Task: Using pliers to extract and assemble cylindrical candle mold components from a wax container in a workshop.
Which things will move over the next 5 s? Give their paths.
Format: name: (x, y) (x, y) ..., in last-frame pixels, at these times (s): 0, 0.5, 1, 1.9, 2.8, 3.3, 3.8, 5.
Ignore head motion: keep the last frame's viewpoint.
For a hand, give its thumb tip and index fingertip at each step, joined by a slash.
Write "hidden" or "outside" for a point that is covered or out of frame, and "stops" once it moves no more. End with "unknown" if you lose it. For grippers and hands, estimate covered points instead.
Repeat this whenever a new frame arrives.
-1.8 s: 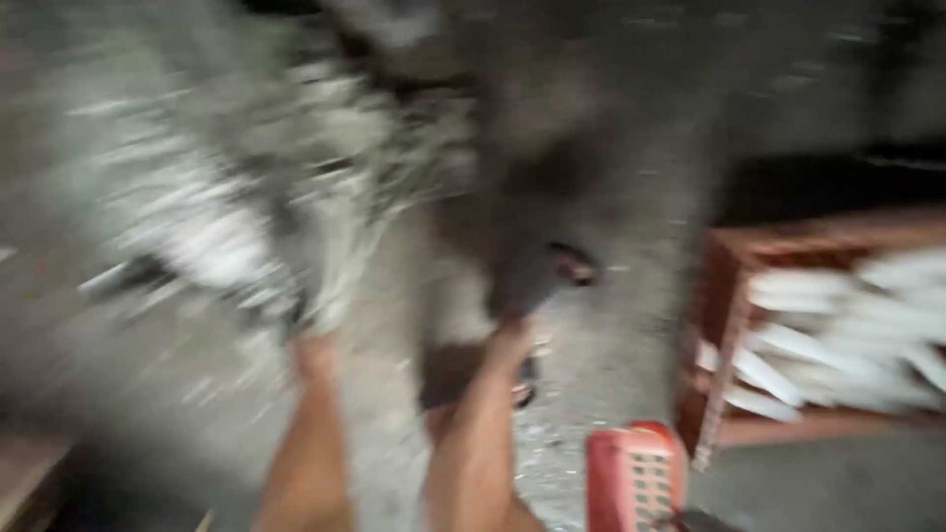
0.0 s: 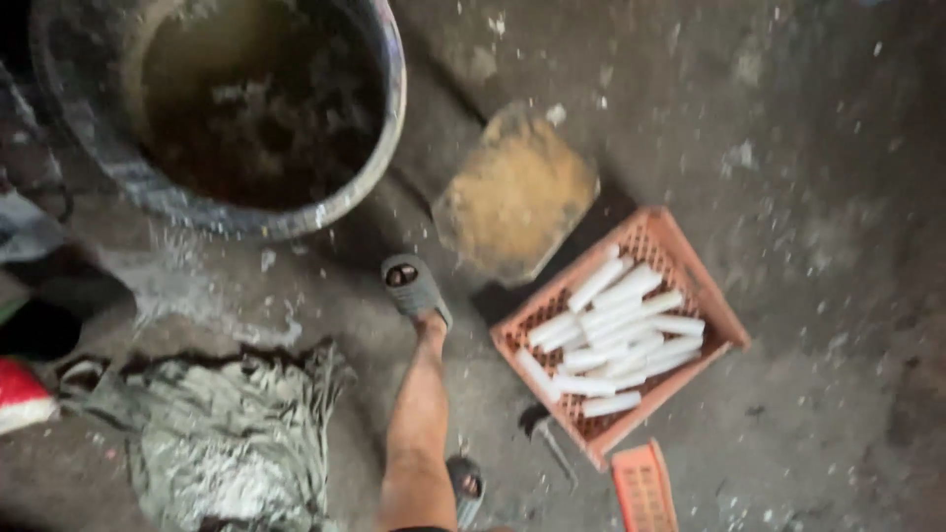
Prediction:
yellow and black pliers: hidden (320, 363) (413, 161) hidden outside outside outside outside
low metal stool with worn seat: (516, 195) (516, 195) (520, 188) (610, 36) outside stops
left hand: (446, 316)/(441, 317) (349, 315)/(341, 316) (477, 130)/(456, 130) outside outside outside outside outside

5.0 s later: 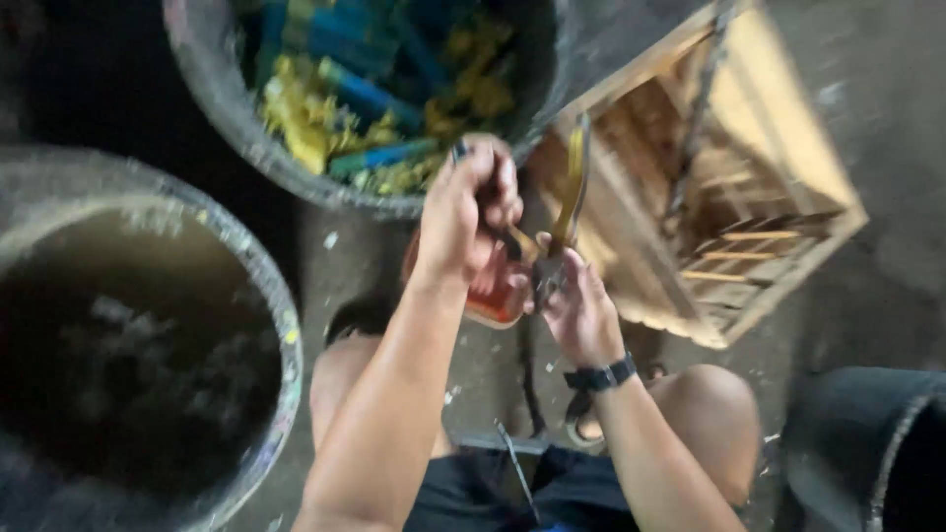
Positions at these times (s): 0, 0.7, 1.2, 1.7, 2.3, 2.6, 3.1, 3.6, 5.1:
yellow and black pliers: (550, 236) (602, 265) (530, 295) (369, 214) (256, 86) (213, 61) (240, 157) (350, 97) (429, 67)
blue cylindrical candle mold: (384, 157) (384, 157) (384, 157) (382, 157) (379, 158) (393, 161) (404, 109) (464, 77) (471, 107)
left hand: (489, 144)/(503, 153) (576, 313)/(562, 282) (554, 334)/(543, 322) (354, 282)/(395, 274) (258, 71)/(275, 71) (236, 56)/(263, 69) (281, 172)/(288, 158) (385, 171)/(386, 147) (438, 123)/(419, 110)
right hand: (578, 258)/(544, 239) (732, 313)/(664, 299) (559, 245)/(538, 225) (558, 194)/(540, 179) (420, 162)/(412, 146) (427, 166)/(424, 150) (429, 113)/(448, 72) (481, 35)/(481, 10) (477, 11)/(449, 47)

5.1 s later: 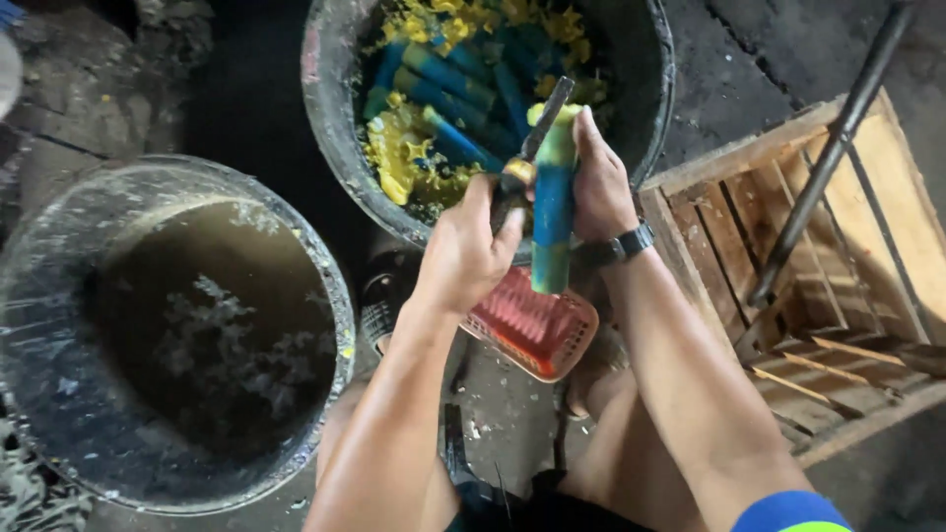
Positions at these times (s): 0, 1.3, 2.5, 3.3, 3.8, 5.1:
yellow and black pliers: (520, 166) (529, 174) (586, 154) (568, 203) (540, 243) (517, 335)
blue cylindrical candle mold: (553, 199) (588, 247) (618, 212) (642, 171) (607, 193) (550, 373)
left hand: (519, 217)/(504, 199) (533, 243)/(532, 217) (578, 228)/(558, 214) (546, 270)/(544, 240) (543, 301)/(519, 279) (516, 357)/(509, 358)
right hand: (576, 118)/(544, 141) (615, 153)/(566, 192) (638, 149)/(631, 120) (629, 186)/(651, 127) (602, 199)/(609, 165) (529, 345)/(550, 318)

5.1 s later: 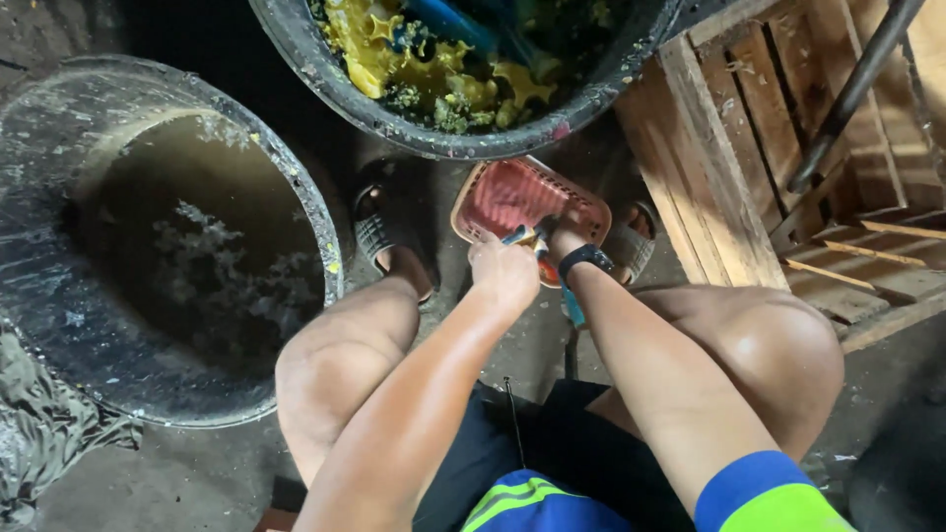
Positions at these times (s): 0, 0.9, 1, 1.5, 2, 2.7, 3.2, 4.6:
yellow and black pliers: (525, 239) (498, 200) (507, 210) (538, 221) (621, 219) (608, 242) (670, 184) (666, 163)
blue cylindrical candle mold: (566, 281) (621, 236) (631, 237) (656, 231) (706, 220) (733, 291) (709, 220) (689, 196)
left hand: (524, 263)/(517, 265) (492, 237)/(484, 240) (498, 244)/(489, 246) (532, 260)/(516, 252) (609, 309)/(587, 260) (615, 320)/(595, 268) (664, 300)/(642, 254) (663, 268)/(632, 226)
right hand: (543, 253)/(566, 223) (639, 152)/(650, 154) (658, 147)/(661, 159) (699, 143)/(671, 170) (828, 121)/(759, 132) (764, 274)/(849, 223) (835, 129)/(771, 145) (777, 118)/(735, 124)

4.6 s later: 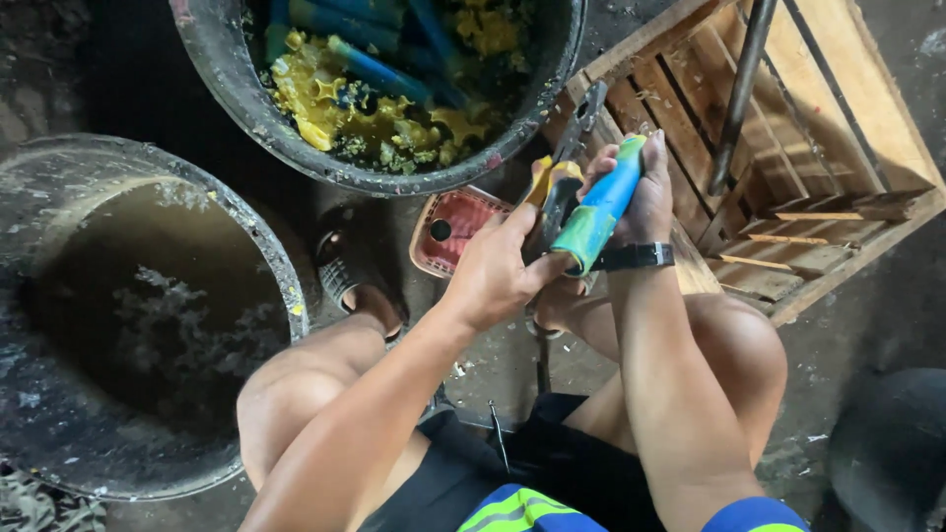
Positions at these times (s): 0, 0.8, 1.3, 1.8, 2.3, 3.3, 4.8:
yellow and black pliers: (562, 174) (555, 192) (449, 76) (312, 126) (197, 126) (298, 87) (346, 84)
blue cylindrical candle mold: (602, 204) (629, 205) (823, 194) (654, 110) hidden hidden hidden
blue cylindrical candle mold: (380, 71) (380, 71) (380, 71) (380, 71) (365, 65) (429, 42) (421, 41)
left hand: (574, 263)/(547, 232) (563, 279)/(542, 242) (482, 167)/(471, 167) (350, 170)/(354, 181) (215, 163)/(240, 157) (345, 137)/(344, 139) (367, 176)/(341, 134)
right hand: (654, 131)/(626, 140) (697, 126)/(656, 135) (866, 154)/(826, 152) (689, 112)/(702, 108) (398, 93)/(403, 73) (423, 44)/outside outside

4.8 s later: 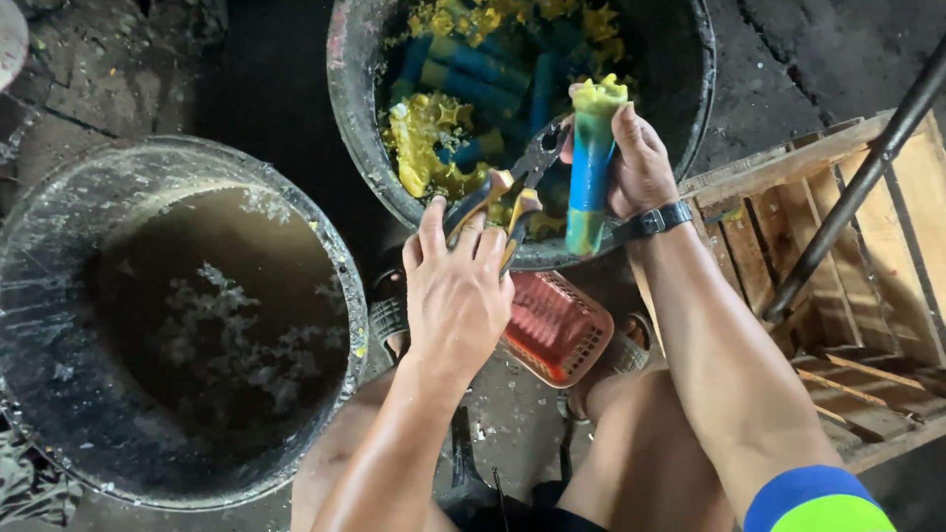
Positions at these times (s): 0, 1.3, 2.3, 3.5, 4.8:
yellow and black pliers: (513, 189) (528, 167) (518, 193) (516, 312) (553, 346)
blue cylindrical candle mold: (591, 166) (605, 177) (587, 141) (702, 204) (577, 387)
left hand: (506, 274)/(495, 232) (524, 257)/(505, 226) (520, 271)/(505, 237) (505, 358)/(497, 343) (552, 368)/(541, 371)
right hand: (626, 113)/(574, 98) (587, 132)/(609, 113) (589, 153)/(579, 107) (744, 124)/(700, 154) (549, 346)/(572, 328)

